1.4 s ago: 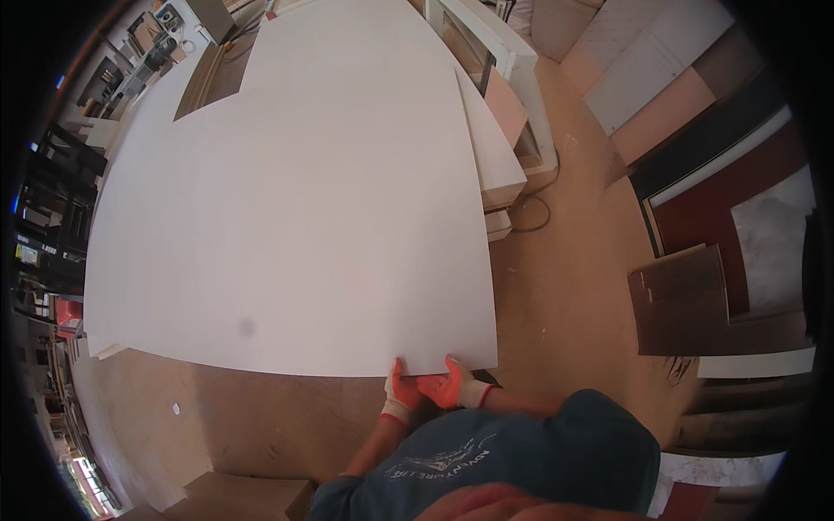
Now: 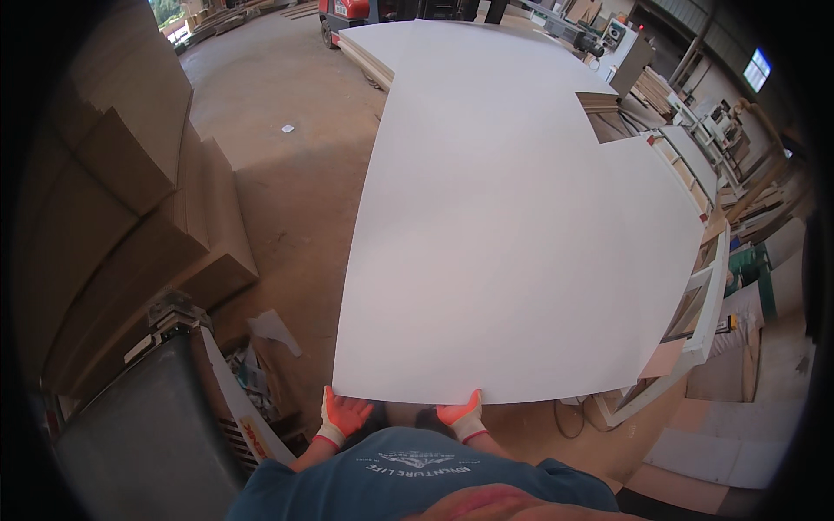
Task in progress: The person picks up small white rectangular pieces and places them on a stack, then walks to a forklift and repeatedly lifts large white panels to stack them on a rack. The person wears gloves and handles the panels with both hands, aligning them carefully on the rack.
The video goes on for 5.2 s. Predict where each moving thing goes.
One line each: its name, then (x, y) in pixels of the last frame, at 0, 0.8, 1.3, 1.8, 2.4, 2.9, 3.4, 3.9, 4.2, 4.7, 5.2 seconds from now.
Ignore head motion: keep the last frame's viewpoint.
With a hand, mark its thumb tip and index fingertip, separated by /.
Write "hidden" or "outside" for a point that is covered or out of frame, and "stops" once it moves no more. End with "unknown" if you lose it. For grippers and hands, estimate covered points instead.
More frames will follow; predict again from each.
large white panel: (493, 221) (428, 178) (391, 129) (444, 98) (507, 124) (585, 187) (593, 212) (588, 223) (584, 234) (583, 208) (547, 103)
left hand: (326, 383)/(347, 379) (238, 300)/(252, 305) (238, 199)/(242, 208) (281, 122)/(282, 132) (360, 117)/(363, 125) (431, 185)/(420, 192) (504, 187)/(502, 173) (507, 179)/(507, 168) (511, 174)/(511, 166) (512, 183)/(509, 177) (417, 109)/(415, 122)
right hand: (470, 386)/(455, 372) (466, 386)/(454, 371) (407, 322)/(399, 310) (385, 242)/(383, 232) (451, 283)/(450, 275) (539, 340)/(520, 344) (555, 358)/(541, 364) (566, 342)/(556, 343) (564, 340)/(553, 342) (576, 337)/(559, 344) (499, 205)/(485, 206)

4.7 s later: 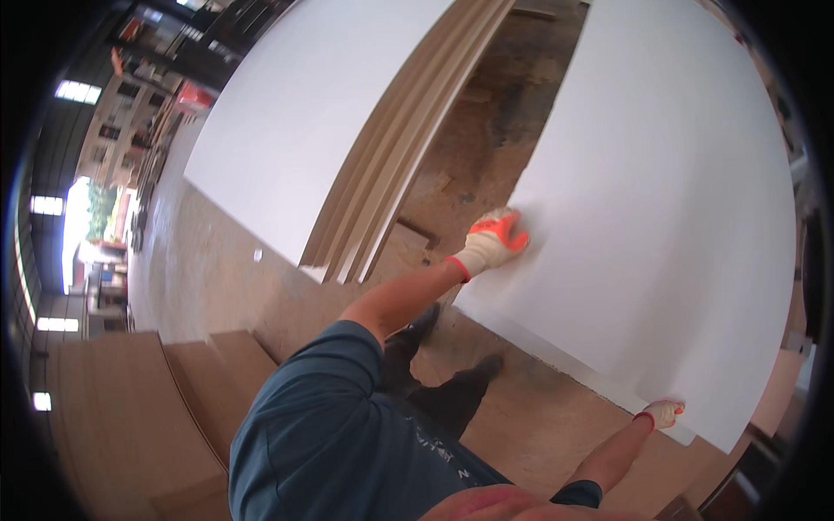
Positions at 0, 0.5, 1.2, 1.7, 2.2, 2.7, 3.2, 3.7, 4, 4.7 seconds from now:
large white panel: (662, 208) (713, 210) stops
large white panel: (310, 111) (310, 111) (256, 108) (265, 99) (272, 92) (295, 146) (239, 246) (273, 216) (313, 163) (271, 175)
left hand: (524, 237)/(513, 219) (303, 239)/(319, 259) (366, 230)/(373, 255) (367, 219)/(384, 248) (380, 228)/(395, 255) (424, 312)/(456, 323) (318, 390)/(332, 389) (230, 361)/(237, 360) (231, 379)/(226, 382) (217, 368)/(212, 372)
right hand: (683, 401)/(665, 404) (521, 306)/(503, 312) (386, 189)/(386, 209) (418, 178)/(425, 207) (426, 180)/(432, 189) (515, 298)/(517, 303) (380, 408)/(383, 402) (396, 369)/(408, 364) (464, 238)/(482, 240) (417, 257)/(420, 264)

